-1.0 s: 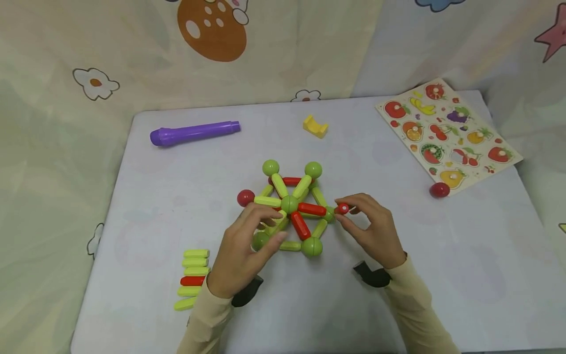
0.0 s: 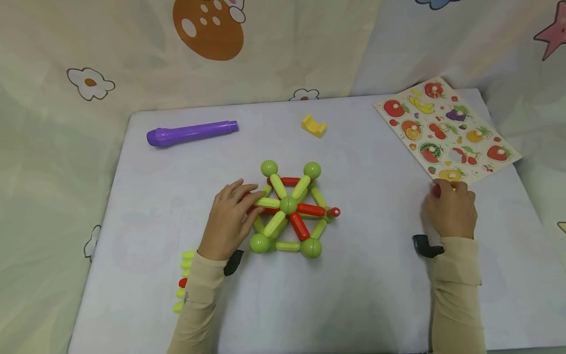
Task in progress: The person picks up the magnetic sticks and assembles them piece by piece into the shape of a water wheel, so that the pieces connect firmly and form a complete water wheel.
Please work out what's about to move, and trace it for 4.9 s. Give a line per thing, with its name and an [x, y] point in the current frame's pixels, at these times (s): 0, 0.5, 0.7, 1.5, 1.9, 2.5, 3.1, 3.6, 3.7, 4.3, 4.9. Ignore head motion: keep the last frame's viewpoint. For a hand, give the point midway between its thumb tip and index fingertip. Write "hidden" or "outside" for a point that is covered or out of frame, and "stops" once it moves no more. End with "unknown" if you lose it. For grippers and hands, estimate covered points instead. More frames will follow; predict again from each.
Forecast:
red magnetic ball: [436, 190] [343, 209] [337, 211] stops
light green magnetic stick: [191, 256] [191, 256] [191, 256] [191, 256] [191, 256] [191, 256] [203, 233] [264, 247] [291, 255] [339, 177] [320, 185]
left hand: [265, 204] [265, 204] [263, 205] [264, 204] [263, 203] [189, 238] [211, 235] [270, 247] [293, 257] [264, 214] [258, 198]
right hand: [438, 189] [344, 213] [336, 214] [319, 209] [321, 206] [332, 218] [342, 216] [338, 234] [315, 251] [338, 179] [319, 185]

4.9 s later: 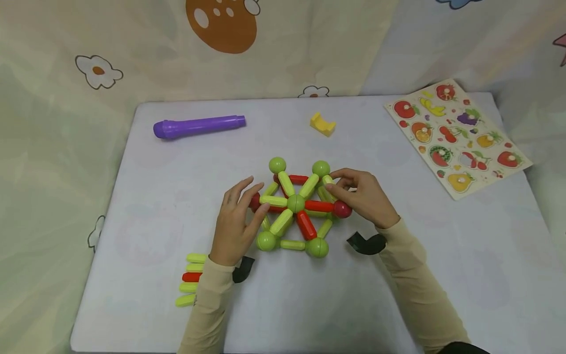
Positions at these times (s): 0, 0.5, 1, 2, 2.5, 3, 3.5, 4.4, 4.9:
magnetic stick-and-ball wheel structure: [296, 206] [296, 206] [296, 206] [296, 206] [298, 206] [298, 206] [300, 207] [315, 192] [308, 182]
red magnetic ball: [342, 208] [342, 208] [342, 208] [342, 208] [342, 208] [342, 208] [342, 208] [347, 160] [317, 140]
light green magnetic stick: [330, 185] [330, 186] [332, 187] [332, 187] [332, 187] [332, 187] [332, 187] [327, 155] [297, 145]
light green magnetic stick: [198, 258] [200, 257] [201, 257] [331, 254] [338, 230] [332, 226] [331, 226] [353, 181] [333, 153]
left hand: [267, 196] [240, 201] [205, 256] [330, 253] [329, 252] [329, 254] [279, 225] [317, 238] [310, 259]
right hand: [328, 184] [334, 181] [354, 184] [332, 253] [341, 229] [337, 227] [334, 242] [348, 209] [342, 179]

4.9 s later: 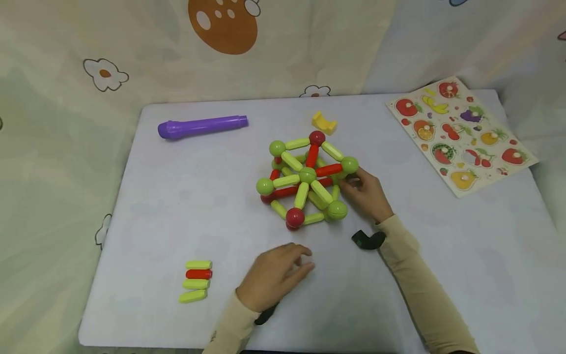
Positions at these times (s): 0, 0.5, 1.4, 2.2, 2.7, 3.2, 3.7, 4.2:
light green magnetic stick: [199, 265] [205, 262] [306, 249] [347, 187] stops
left hand: [309, 257] [210, 260] [303, 240] [311, 223] [311, 223] [308, 222] [309, 222] [338, 218]
right hand: [342, 177] [346, 177] [316, 248] [348, 187] [354, 181] [354, 170] [364, 166] [358, 163]

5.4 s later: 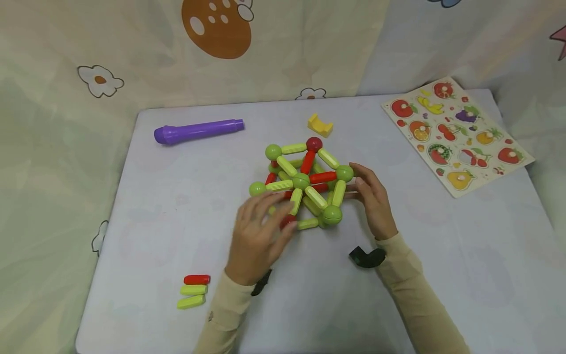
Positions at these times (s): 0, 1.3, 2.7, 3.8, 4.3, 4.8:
magnetic stick-and-ball wheel structure: [301, 185] [301, 186] [300, 186] [300, 187] [306, 185] [333, 179]
red magnetic ball: [314, 145] [311, 144] [311, 144] [308, 144] [306, 143] [302, 148]
light green magnetic stick: [294, 148] [291, 149] [291, 149] [289, 150] [287, 153] [297, 166]
light green magnetic stick: [328, 158] [326, 158] [326, 158] [325, 157] [324, 153] [322, 143]
light green magnetic stick: [339, 193] [339, 192] [339, 192] [339, 191] [345, 182] [358, 150]
red magnetic stick: [197, 279] [315, 265] [312, 219] [312, 219] [326, 216] [373, 182]
light green magnetic stick: [194, 290] [194, 290] [194, 290] [197, 290] [199, 274] [207, 270]
left hand: [294, 216] [319, 274] [304, 227] [206, 280] [209, 276] [211, 272]
right hand: [356, 172] [329, 252] [313, 217] [288, 242] [303, 238] [358, 213]

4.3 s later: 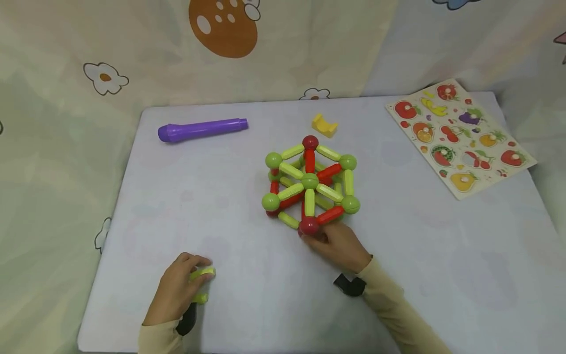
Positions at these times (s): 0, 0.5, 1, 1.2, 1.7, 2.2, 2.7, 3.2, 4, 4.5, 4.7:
magnetic stick-and-ball wheel structure: [310, 185] [337, 179] [339, 179] [339, 179] [339, 178] [338, 178] [338, 177] [337, 179] [325, 185] stops
red magnetic ball: [310, 143] [306, 147] [307, 147] [307, 147] [307, 147] [307, 147] [307, 147] [306, 147] [282, 170] [278, 179] [278, 179]
light green magnetic stick: [292, 152] [301, 166] [302, 166] [302, 166] [302, 166] [302, 166] [302, 166] [302, 165] [287, 189] [285, 194] [285, 194]
light green magnetic stick: [328, 152] [326, 143] [327, 142] [327, 142] [327, 142] [327, 142] [327, 142] [326, 142] [297, 156] [291, 163] [291, 163]
light green magnetic stick: [348, 182] [362, 150] [363, 149] [363, 149] [363, 149] [363, 149] [363, 149] [362, 149] [332, 148] [323, 150] [323, 149]
red magnetic stick: [330, 215] [377, 183] [379, 182] [379, 182] [379, 182] [379, 182] [379, 182] [378, 182] [361, 171] [356, 168] [356, 168]
light green magnetic stick: [203, 272] [210, 268] [280, 247] [328, 247] [358, 218] [353, 211] [354, 209] [353, 210] [355, 207] stops
light green magnetic stick: [200, 299] [200, 299] [200, 299] [200, 299] [200, 299] [200, 299] [200, 299] [200, 299] [285, 234] [329, 224] [329, 224]
left hand: [212, 274] [214, 270] [284, 248] [331, 249] [343, 222] [341, 221] [336, 222] [198, 299] [285, 239] [326, 227] [327, 226]
right hand: [306, 237] [361, 214] [378, 226] [334, 246] [363, 216] [356, 207] [363, 214] [332, 229] stops

